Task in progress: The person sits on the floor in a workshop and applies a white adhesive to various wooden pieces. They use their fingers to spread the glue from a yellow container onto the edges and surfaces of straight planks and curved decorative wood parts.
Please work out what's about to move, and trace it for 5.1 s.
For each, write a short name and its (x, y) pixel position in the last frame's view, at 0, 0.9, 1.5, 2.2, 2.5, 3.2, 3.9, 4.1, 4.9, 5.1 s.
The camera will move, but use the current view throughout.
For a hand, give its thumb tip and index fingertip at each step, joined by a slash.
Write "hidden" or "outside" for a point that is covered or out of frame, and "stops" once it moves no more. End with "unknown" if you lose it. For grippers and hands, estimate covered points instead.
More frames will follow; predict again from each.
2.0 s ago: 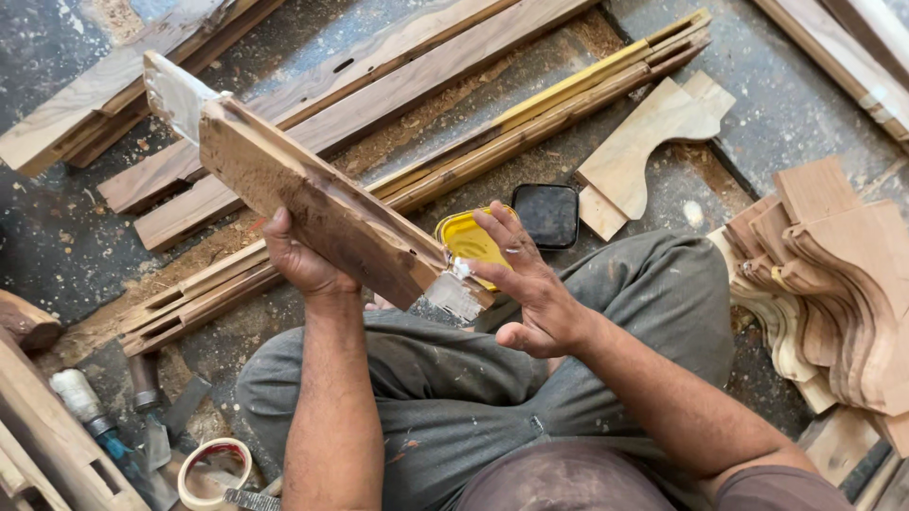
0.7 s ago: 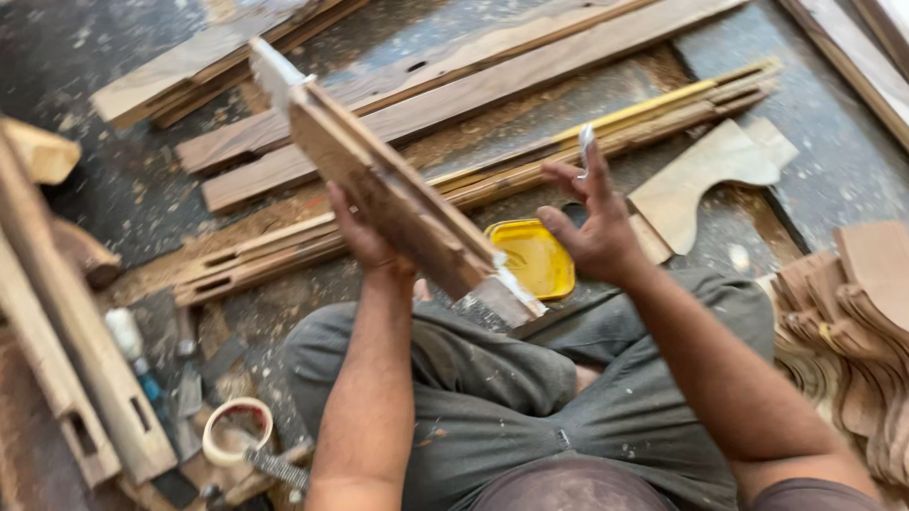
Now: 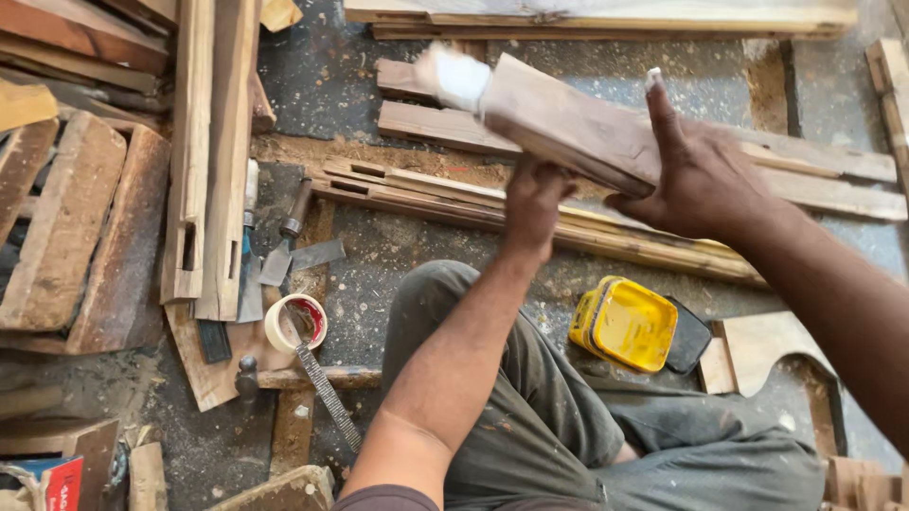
dark wooden board with glued tenons: (575, 125) (351, 100) (354, 137) (305, 134) (303, 134) (367, 151) (435, 169) stops
light curved wooden piece with tenons: (774, 345) (774, 345) (774, 345) (774, 345) (774, 345) (774, 345) (868, 373) outside (755, 279) (717, 243)
black square container lid: (686, 338) (686, 338) (686, 338) (686, 338) (686, 338) (686, 338) (699, 364) (707, 378) stops
left hand: (559, 160)/(565, 152) (398, 156)/(426, 110) (398, 180)/(428, 133) (393, 179)/(409, 145) (414, 180)/(435, 158) (589, 184)/(587, 183) (631, 247)/(625, 241) (744, 306)/(785, 286) (737, 184)/(739, 144) (646, 240)/(642, 228)
right hand: (615, 207)/(647, 93) (454, 137)/(479, 78) (443, 159)/(457, 115) (395, 159)/(407, 113) (364, 162)/(391, 80) (859, 408)/outside (808, 342)/(874, 402) (853, 355)/outside (819, 379)/(880, 351) (777, 352)/(820, 325)

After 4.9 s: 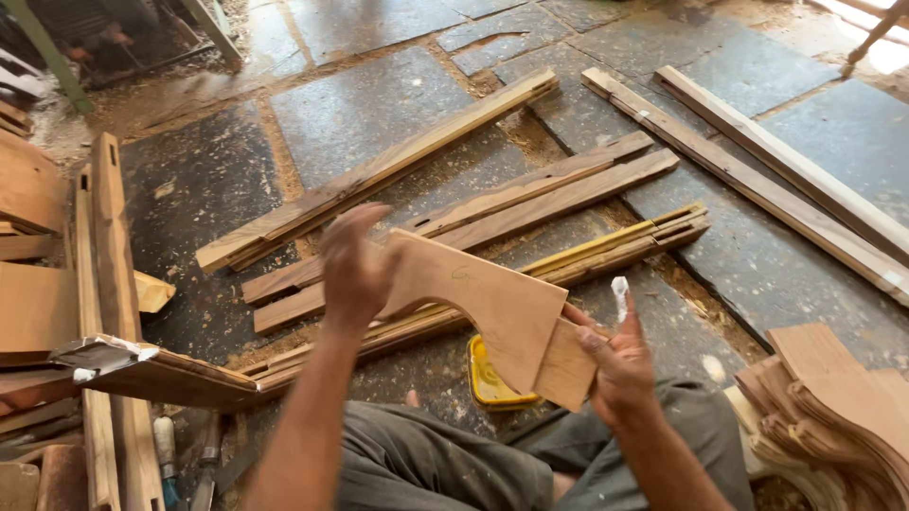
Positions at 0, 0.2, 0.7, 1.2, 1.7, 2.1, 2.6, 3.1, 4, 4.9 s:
light curved wooden piece with tenons: (476, 305) (445, 297) (353, 274) (355, 286) (356, 281) (386, 286) (370, 278) (373, 297) (386, 293) (370, 284)
left hand: (404, 263)/(384, 243) (410, 322)/(425, 310) (402, 317)/(391, 296) (399, 307)/(397, 293) (411, 304)/(397, 287) (433, 314)/(424, 297) (417, 306)/(408, 280) (419, 306)/(415, 287) (434, 314)/(426, 295) (428, 314)/(416, 297)
right hand: (583, 339)/(620, 288) (536, 342)/(573, 297) (547, 393)/(531, 377) (560, 444)/(557, 437) (542, 406)/(517, 384) (502, 396)/(486, 339) (497, 378)/(501, 333) (493, 370)/(497, 327) (484, 375)/(485, 337) (544, 393)/(530, 385)

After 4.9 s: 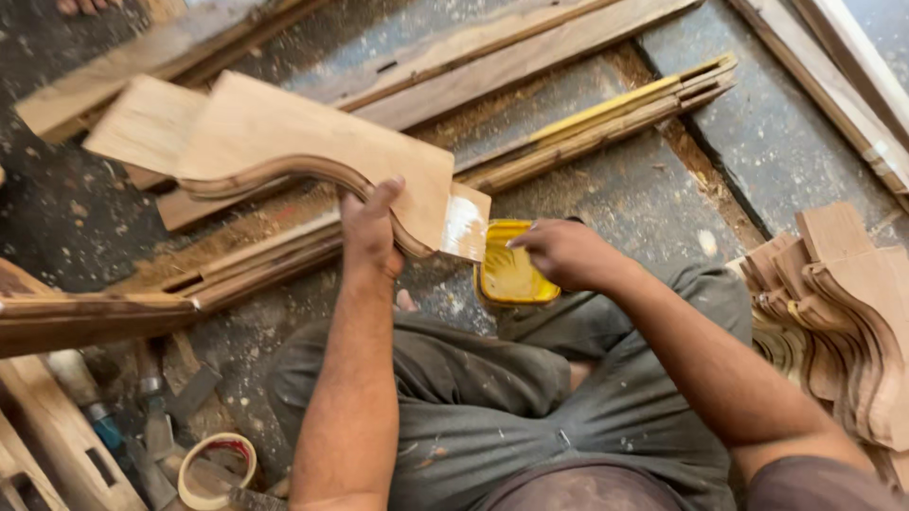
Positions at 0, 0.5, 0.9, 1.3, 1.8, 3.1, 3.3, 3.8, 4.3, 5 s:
light curved wooden piece with tenons: (310, 146) (302, 148) (342, 142) (372, 144) (386, 156) (366, 155) (370, 153) (377, 155) stops
left hand: (397, 185)/(375, 161) (390, 188)/(374, 164) (420, 191)/(386, 156) (443, 195)/(419, 165) (451, 202)/(432, 169) (434, 198)/(416, 175) (435, 198)/(420, 178) (441, 198)/(426, 177) (443, 197)/(422, 176) (437, 199)/(428, 169)
right hand: (528, 260)/(511, 252) (524, 293)/(522, 290) (560, 275)/(539, 274) (558, 271)/(532, 247) (533, 267)/(510, 222) (527, 280)/(478, 281) (483, 269)/(437, 285) (489, 263)/(442, 276) (507, 273)/(468, 273) (537, 292)/(507, 287)

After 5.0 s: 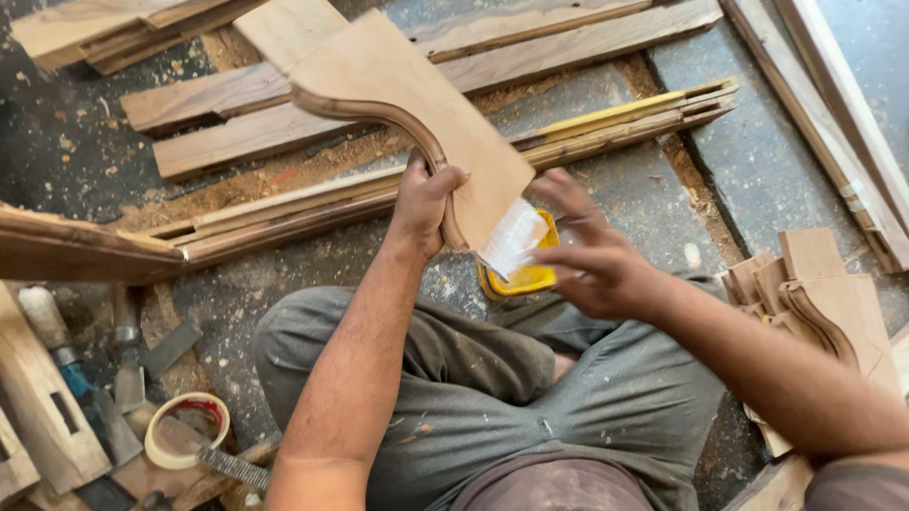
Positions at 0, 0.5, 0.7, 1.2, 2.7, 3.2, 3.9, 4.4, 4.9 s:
light curved wooden piece with tenons: (409, 114) (386, 134) (381, 124) (365, 128) (294, 132) (293, 121) (397, 129) stops
left hand: (462, 168)/(454, 138) (366, 132)/(397, 119) (367, 132)/(388, 114) (372, 138)/(377, 110) (288, 135)/(335, 100) (245, 136)/(272, 115) (394, 147)/(405, 109) (395, 143)/(392, 110) (392, 145)/(392, 110)
right hand: (554, 270)/(530, 258) (528, 277)/(512, 205) (495, 267)/(510, 192) (473, 270)/(516, 194) (523, 268)/(520, 267) (550, 277)/(548, 280) (541, 273)/(516, 215) (521, 265)/(533, 214) (521, 249)/(529, 199)

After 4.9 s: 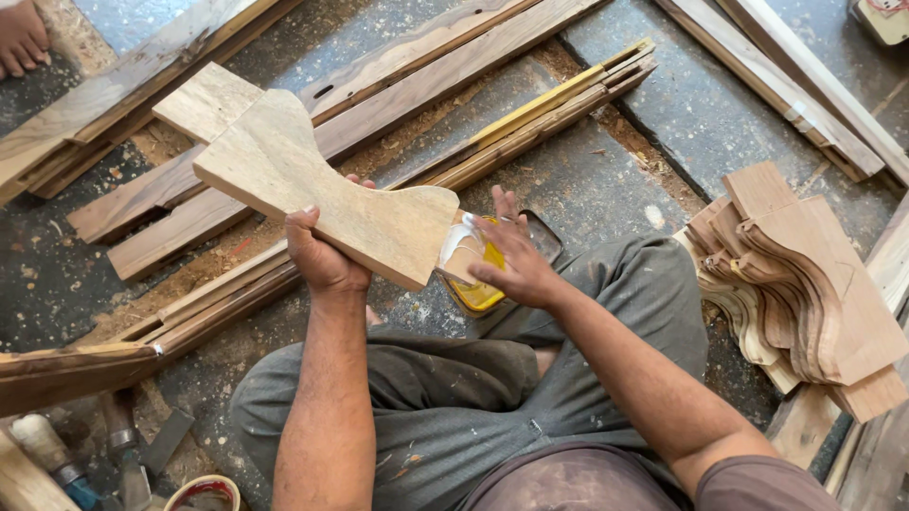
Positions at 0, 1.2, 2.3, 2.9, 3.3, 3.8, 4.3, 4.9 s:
light curved wooden piece with tenons: (320, 192) (317, 198) (325, 202) (261, 141) (369, 204) (345, 205) (362, 210) (366, 214)
left hand: (313, 212)/(315, 174) (299, 211)/(309, 175) (300, 212)/(314, 173) (331, 196)/(298, 139) (395, 250)/(411, 182) (363, 218)/(407, 194) (379, 232)/(423, 204) (385, 239)/(428, 206)
right hand: (474, 270)/(474, 218) (495, 299)/(475, 242) (487, 283)/(481, 217) (527, 265)/(515, 242) (473, 277)/(476, 275) (499, 287)/(503, 281) (528, 220)/(489, 185) (535, 226)/(524, 194)

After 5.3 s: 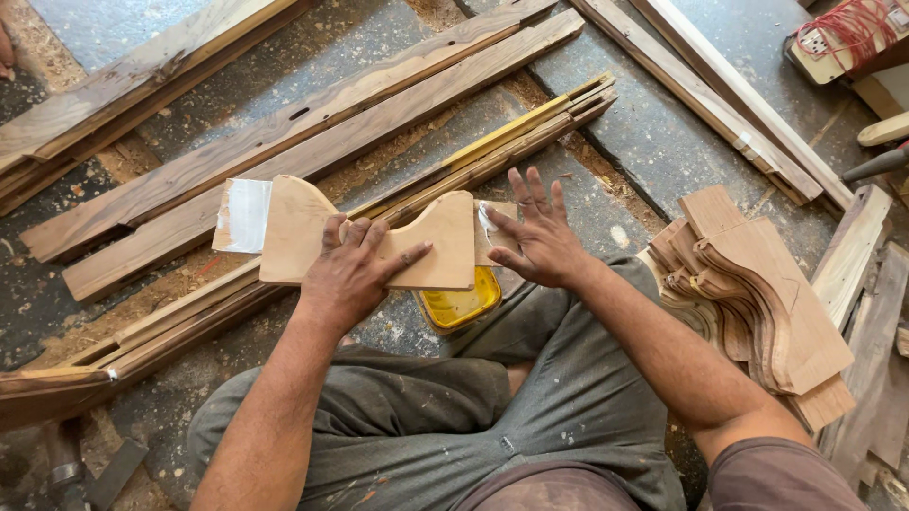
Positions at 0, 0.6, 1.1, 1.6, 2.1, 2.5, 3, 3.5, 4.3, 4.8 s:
light curved wooden piece with tenons: (366, 244) (373, 243) (376, 242) (369, 251) (378, 246) (368, 245) (370, 244) (397, 231) (428, 206) (418, 194)
left hand: (384, 271)/(429, 241) (394, 285)/(434, 243) (396, 288)/(435, 236) (393, 296)/(426, 243) (398, 290)/(434, 239) (397, 280)/(424, 234) (395, 285)/(424, 229) (402, 277)/(415, 206) (403, 274)/(415, 202) (395, 266)/(390, 184)
right hand: (491, 254)/(488, 207) (511, 258)/(502, 213) (532, 240)/(517, 203) (514, 253)/(497, 208) (502, 241)/(507, 188) (469, 294)/(476, 224) (519, 250)/(494, 224) (483, 237)/(498, 199) (501, 244)/(533, 180) (508, 160)/(467, 156)

